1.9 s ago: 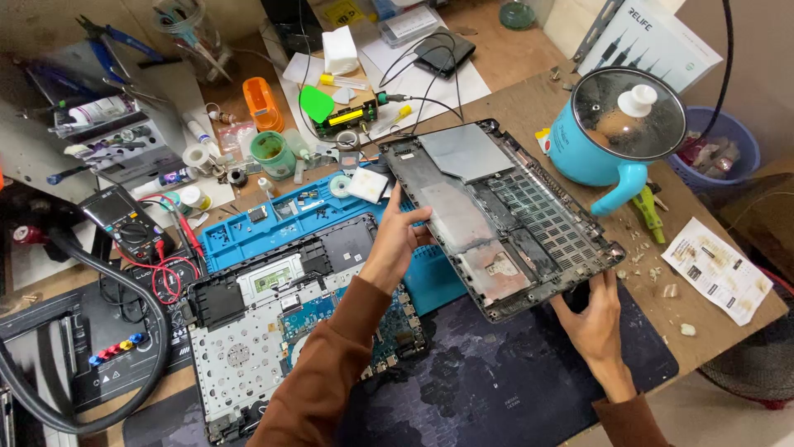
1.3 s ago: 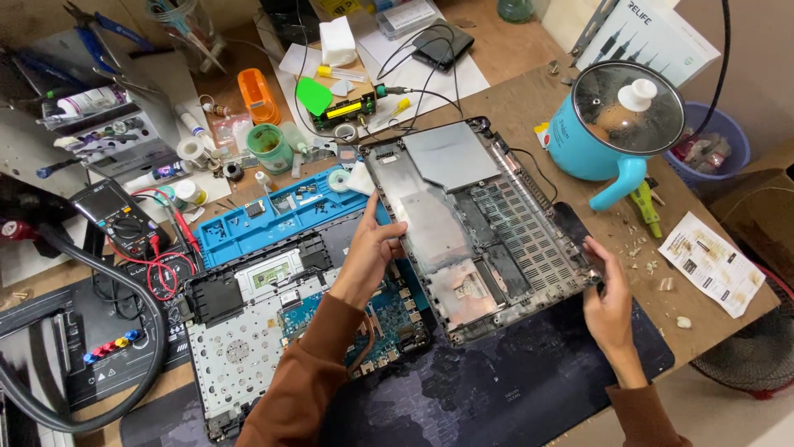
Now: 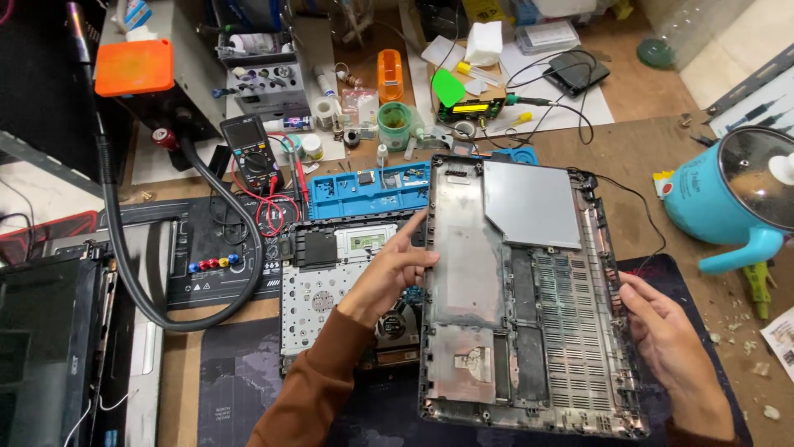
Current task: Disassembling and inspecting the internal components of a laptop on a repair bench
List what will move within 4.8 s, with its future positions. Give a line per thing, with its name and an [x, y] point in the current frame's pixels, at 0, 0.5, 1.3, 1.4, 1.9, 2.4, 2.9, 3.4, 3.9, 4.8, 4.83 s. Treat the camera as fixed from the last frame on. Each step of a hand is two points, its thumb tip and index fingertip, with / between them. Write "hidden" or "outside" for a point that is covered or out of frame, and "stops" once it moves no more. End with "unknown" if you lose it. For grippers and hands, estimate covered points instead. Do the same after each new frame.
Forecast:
laptop bottom cover: [527, 296] [558, 208] [434, 129] [392, 132] [315, 162] [343, 226] [347, 233] [342, 235] [338, 238] [311, 277] [312, 276]
left hand: [437, 258]/[426, 208] [440, 200]/[413, 150] [316, 144]/[292, 106] [279, 148]/[257, 108] [214, 189]/[192, 149] [246, 227]/[232, 192] [252, 237]/[243, 198] [247, 240]/[234, 203] [242, 244]/[230, 206] [218, 291]/[209, 243] [219, 291]/[209, 242]
right hand: [627, 291]/[615, 274] [676, 373]/[617, 352] [552, 228]/[548, 209] [510, 203]/[512, 182] [452, 131]/[488, 96] [439, 99]/[499, 69] [430, 97]/[495, 65] [424, 109]/[473, 77] [415, 112]/[461, 78] [412, 140]/[406, 115] [413, 139]/[407, 115]

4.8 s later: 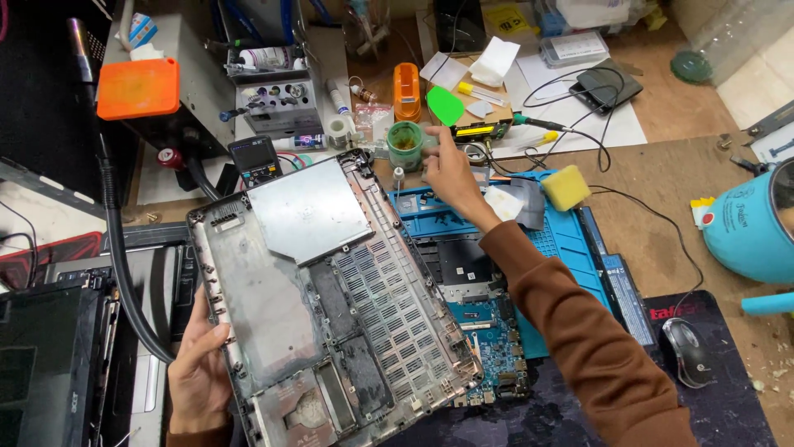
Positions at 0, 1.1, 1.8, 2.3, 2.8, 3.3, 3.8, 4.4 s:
laptop bottom cover: [325, 308] [377, 283] [380, 293] [378, 296] [392, 303] [397, 313] [393, 317] [393, 319]
black soldering iron cord: [593, 106] [576, 96] [620, 98] [615, 112] [724, 177] [704, 183] [627, 180] [666, 200]
left hand: [227, 329]/[217, 271] [279, 296]/[270, 243] [282, 308]/[272, 250] [279, 311]/[267, 253] [294, 317]/[290, 249] [293, 322]/[291, 256] [293, 320]/[280, 265] [292, 324]/[288, 265]
right hand: [433, 157]/[426, 132] [583, 70]/[601, 57] [645, 38]/[638, 25] [645, 86]/[631, 73] [677, 86]/[691, 67] [708, 160]/[695, 68] [652, 209]/[648, 194] [695, 163]/[645, 154]

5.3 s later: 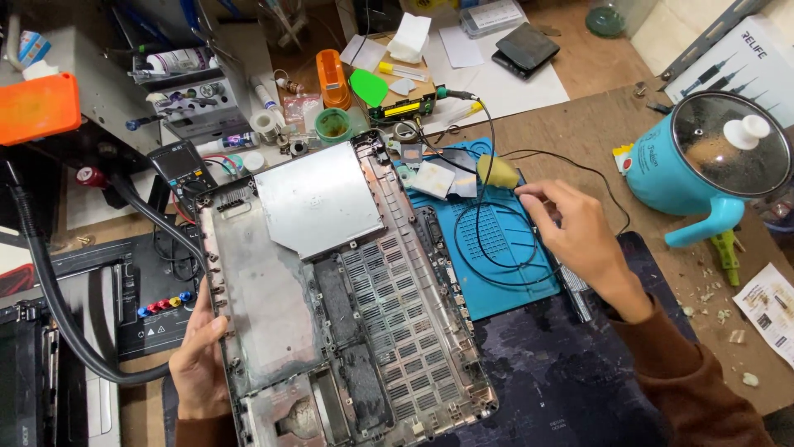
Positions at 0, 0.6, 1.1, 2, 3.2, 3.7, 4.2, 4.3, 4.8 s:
laptop bottom cover: [337, 298] [414, 197] [484, 96] [562, 58] [528, 56] [524, 70] stops
laptop chassis with blue motherboard: [437, 261] [437, 261] [437, 261] [437, 261] [437, 261] [437, 261] [437, 261] [437, 261] [349, 320]
black soldering iron cord: [502, 223] [510, 233] [516, 240] stops
left hand: [221, 320]/[218, 266] [300, 205]/[277, 155] [414, 100]/[363, 60] [525, 112]/[486, 81] [544, 142]/[508, 131] [511, 177]/[518, 160] [357, 231]/[366, 206] [322, 240]/[329, 214] [256, 287]/[265, 267]
right hand: [522, 203]/[515, 195] [518, 308]/[496, 249] [588, 173]/[575, 162] [623, 126]/[607, 119] [570, 111]/[575, 120] [581, 137]/[605, 120] [431, 223]/[422, 212] [411, 240]/[400, 234] [405, 265]/[399, 250]

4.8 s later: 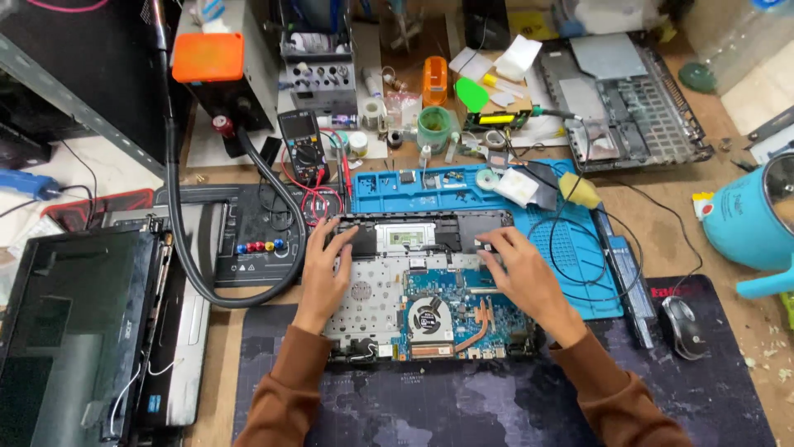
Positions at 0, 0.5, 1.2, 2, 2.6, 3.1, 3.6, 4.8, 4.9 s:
laptop chassis with blue motherboard: [419, 288] [424, 283] [419, 275] stops
left hand: [345, 239]/[356, 222] [340, 263]/[343, 241] [332, 266]/[343, 250] [327, 268]/[340, 254] [326, 267]/[339, 253] [325, 267]/[340, 254] [339, 280]/[337, 258] [309, 185]/[319, 179] [309, 185]/[319, 180]
right hand: [482, 248]/[478, 234] [507, 249]/[506, 237] [502, 237]/[507, 231] [509, 236]/[513, 219] [506, 233]/[510, 223] [504, 230]/[510, 222] [501, 245]/[510, 216] [370, 150]/[367, 136] [354, 137]/[352, 122]

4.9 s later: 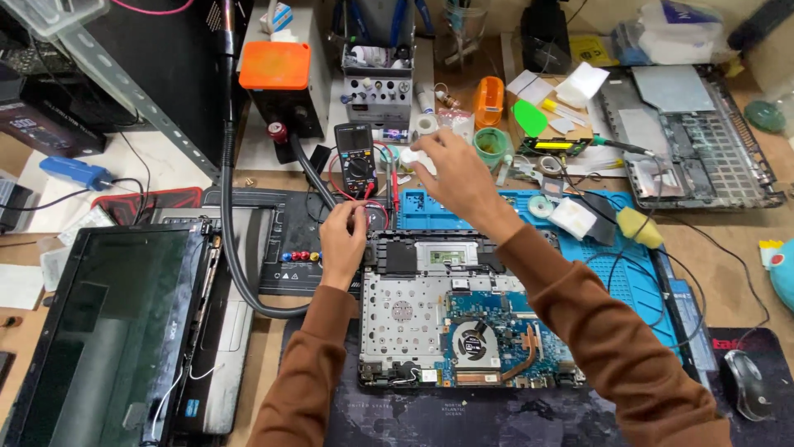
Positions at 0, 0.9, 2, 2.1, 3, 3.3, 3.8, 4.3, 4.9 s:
screwdriver with blue cap: [350, 97] [345, 93] [519, 344] [517, 361] [525, 368] [523, 369] [526, 380] stops
left hand: [359, 209]/[369, 204] [363, 211]/[372, 208] [401, 227]/[396, 217] [432, 237]/[427, 227] [471, 242]/[459, 240] [471, 243]/[458, 239] [471, 242]/[458, 240] [473, 245]/[459, 237] [461, 234]/[456, 241]
right hand: [413, 166]/[411, 151] [343, 99]/[339, 88] [477, 389]/[473, 353] [480, 406]/[475, 365] [482, 394]/[471, 370] [480, 396]/[469, 369] [495, 387]/[470, 369] stops

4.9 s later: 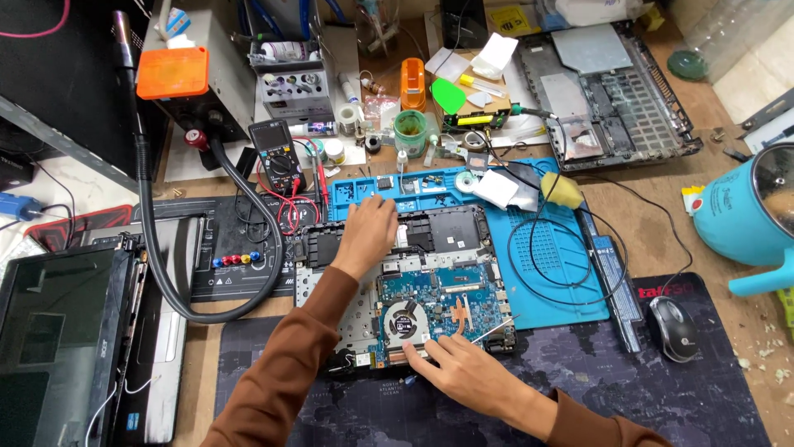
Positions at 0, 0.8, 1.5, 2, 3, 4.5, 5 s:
laptop chassis with blue motherboard: [401, 292] [401, 292] [399, 288] [400, 287] [390, 248] [421, 306] [425, 303]
screwdriver with blue cap: [462, 348] [461, 350] [460, 346] [466, 360] [456, 336] [431, 215] [425, 222]
left hand: [395, 214]/[392, 222] [409, 218]/[397, 215] [421, 206]/[394, 220] [423, 209]/[390, 219] [348, 172]/[325, 193] [358, 349]/[362, 368] [382, 349]/[410, 385]
right hand: [434, 358]/[409, 345] [435, 359]/[408, 345] [431, 359]/[408, 345] [435, 372]/[414, 355] [436, 340]/[428, 320] [416, 232]/[436, 231] [420, 236]/[432, 234]

